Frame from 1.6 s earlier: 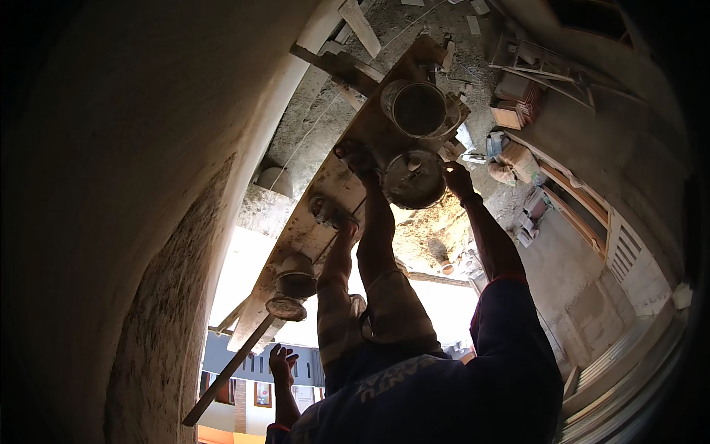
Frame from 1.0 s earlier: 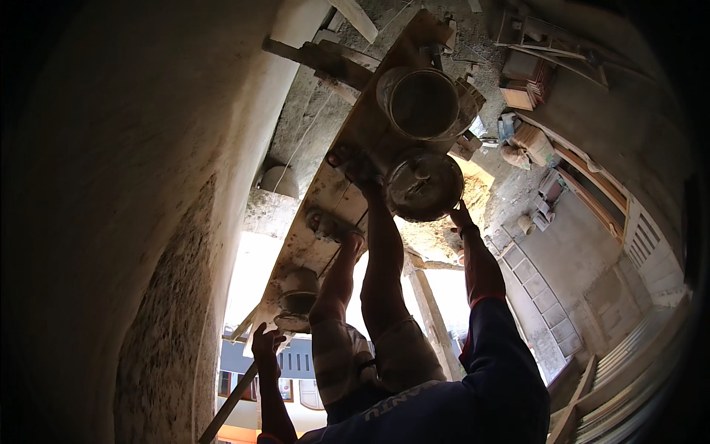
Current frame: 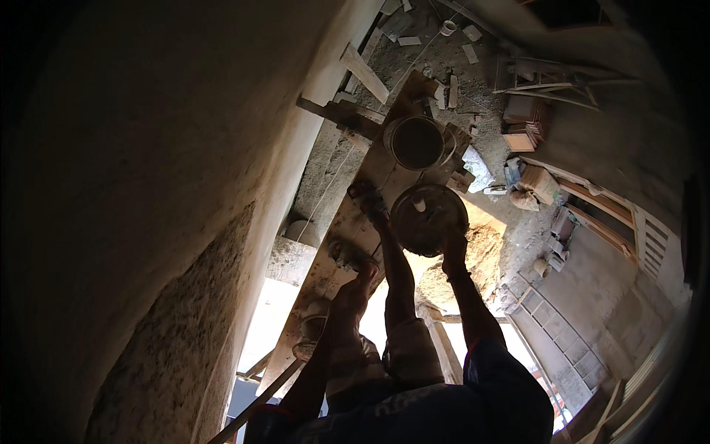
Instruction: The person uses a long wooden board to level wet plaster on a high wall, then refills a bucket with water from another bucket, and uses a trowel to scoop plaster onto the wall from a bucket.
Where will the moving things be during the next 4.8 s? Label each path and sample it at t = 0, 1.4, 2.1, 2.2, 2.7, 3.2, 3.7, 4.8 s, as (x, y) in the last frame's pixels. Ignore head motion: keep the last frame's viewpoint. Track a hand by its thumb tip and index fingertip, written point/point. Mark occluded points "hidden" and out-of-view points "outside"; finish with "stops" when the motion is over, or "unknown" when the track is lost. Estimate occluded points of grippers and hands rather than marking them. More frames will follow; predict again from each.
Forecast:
mortar-filled bucket with wire handle: (428, 220) (303, 305) (348, 294) (349, 284) (344, 293) stops
white and blue water bucket: (415, 142) (415, 142) (415, 142) (415, 142) (415, 142) (415, 142) (415, 142) (337, 175)
left hand: (365, 297)/(360, 283) (288, 335)/(297, 334) (342, 311)/(348, 308) (346, 300)/(347, 296) (345, 308)/(348, 307) (371, 310)/(374, 311) (424, 278)/(424, 277) (444, 275)/(444, 272)
right hand: (445, 233)/(443, 230) (474, 210)/(466, 192) (439, 118)/(429, 115) (430, 107)/(425, 102) (409, 135)/(401, 121) (432, 154)/(429, 141) (451, 116)/(437, 102) (329, 146)/(330, 141)

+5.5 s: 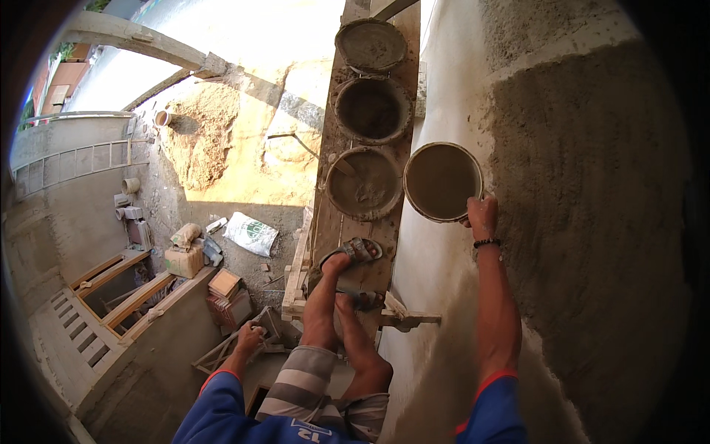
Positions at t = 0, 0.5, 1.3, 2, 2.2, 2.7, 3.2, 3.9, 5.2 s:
mortar-filled bucket with wire handle: (364, 183) (364, 183) (364, 183) (364, 183) (364, 183) (364, 183) (364, 183) (364, 183) (390, 225)
white and blue water bucket: (443, 182) (430, 131) (433, 132) (451, 199) (449, 254) (399, 350) (359, 350) (360, 339) (360, 339)
left hand: (260, 328)/(258, 322) (266, 352)/(264, 347) (270, 354)/(269, 350) (264, 339)/(264, 334) (253, 332)/(252, 326) (242, 306)/(240, 300) (225, 292)/(221, 284) (247, 293)/(243, 285) (355, 131)/(350, 134)
right hand: (473, 199)/(471, 200) (463, 119)/(463, 98) (457, 104)/(458, 103) (472, 226)/(480, 207) (466, 279)/(476, 259) (412, 364)/(410, 346) (363, 357)/(350, 350) (388, 329)/(391, 314) (392, 252)/(390, 259)

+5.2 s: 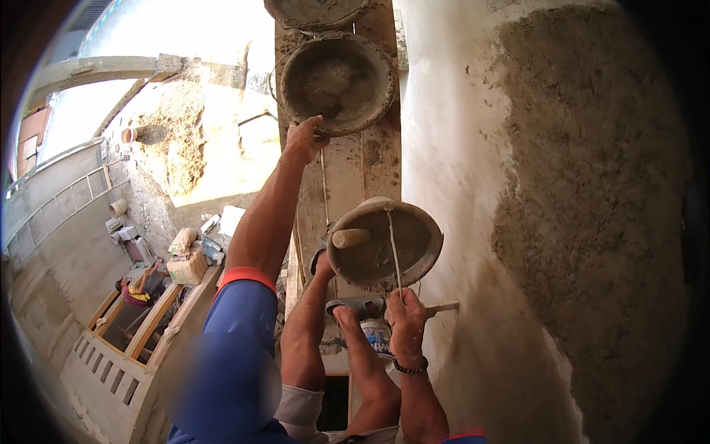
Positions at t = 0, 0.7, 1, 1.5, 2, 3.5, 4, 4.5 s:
mortar-filled bucket with wire handle: (385, 245) (414, 256) (363, 145) (327, 88) stops
dark mortar-crusted mixing bucket: (336, 85) (271, 224) (236, 288) (238, 292) (334, 244) (357, 201) (358, 205) (365, 203)
wooden-handled trowel: (354, 238) (354, 238) (354, 238) (354, 238) (354, 238) (268, 62) (341, 149) (376, 229)
left hand: (318, 117)/(313, 120) (256, 265)/(251, 254) (236, 329)/(228, 314) (239, 335)/(230, 321) (300, 271)/(296, 250) (336, 225)/(326, 206) stops
right hand: (392, 294)/(390, 301) (415, 277)/(416, 285) (372, 153)/(364, 161) (332, 63)/(328, 74) (377, 240)/(373, 228) (283, 75)/(272, 62) (438, 154)/(457, 146) (383, 233)/(391, 223)

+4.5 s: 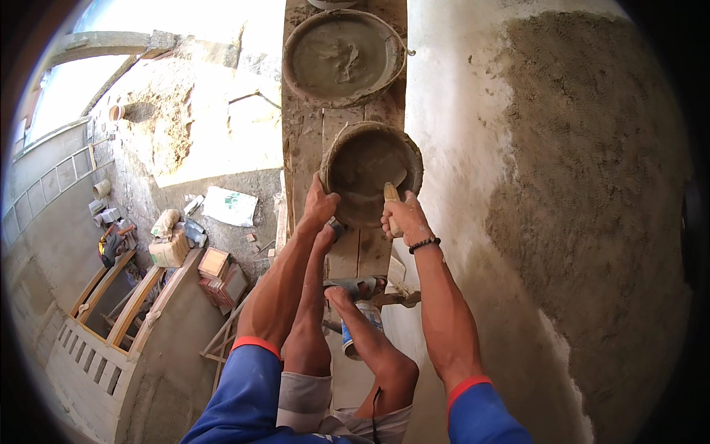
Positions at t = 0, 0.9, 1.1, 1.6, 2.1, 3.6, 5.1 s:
dark mortar-crusted mixing bucket: (373, 174) (375, 166) (376, 172) (374, 165) (367, 160) (378, 171) (405, 139)
wooden-handled trowel: (393, 194) (375, 184) (393, 202) (403, 189) (410, 162) (381, 202) hidden
left hand: (335, 197)/(327, 176) (332, 174)/(326, 151) (337, 182)/(330, 158) (333, 168)/(329, 145) (331, 168)/(321, 144) (336, 170)/(339, 147) (359, 141)/(366, 116)
right hand: (388, 207)/(395, 199) (390, 209)/(388, 186) (403, 226)/(408, 221) (409, 205)/(414, 199) (409, 181)/(419, 171) (376, 212)/(380, 204) (391, 171)/(396, 172)

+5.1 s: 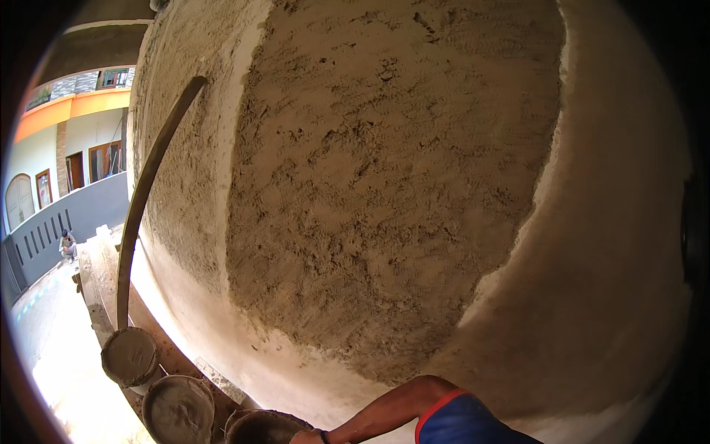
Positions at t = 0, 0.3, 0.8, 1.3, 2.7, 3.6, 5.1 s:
dark mortar-crusted mixing bucket: (267, 430) (253, 429) outside outside stops
wooden-handled trowel: hidden hidden hidden outside outside outside (180, 378)
left hand: outside/(234, 443) outside outside outside outside outside outside
right hand: outside (286, 430)/(292, 426) outside/(309, 443) outside outside outside (194, 381)/(196, 380)

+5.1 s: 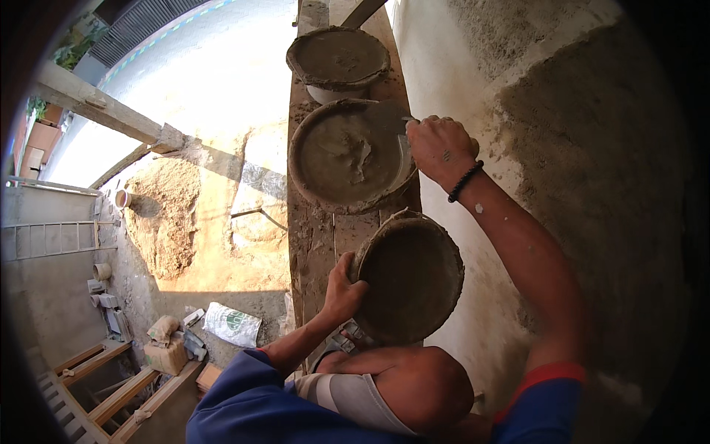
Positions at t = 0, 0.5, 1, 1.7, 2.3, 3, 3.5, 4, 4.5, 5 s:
dark mortar-crusted mixing bucket: (408, 279) (408, 280) (405, 276) (399, 278) (395, 270) (418, 271) (419, 260) (417, 244) (398, 274) (401, 278)
wooden-handled trowel: (404, 121) (385, 172) (386, 172) (460, 238) (417, 287) (431, 252) (429, 261) (426, 269) (423, 278) (409, 305)
left hand: (362, 283)/(360, 255) (364, 284)/(356, 256) (361, 282)/(355, 253) (351, 276)/(344, 247) (351, 274)/(349, 241) (365, 279)/(369, 247) (357, 280)/(356, 251) (350, 268)/(348, 243) (353, 278)/(356, 253) (355, 280)/(356, 255)
right hand: (420, 139)/(422, 139) (390, 179)/(401, 173) (394, 178)/(400, 179) (487, 262)/(480, 244) (428, 308)/(430, 300) (432, 277)/(438, 274) (410, 311)/(415, 307) (415, 286)/(421, 285) (431, 302)/(433, 293) (418, 330)/(418, 322)

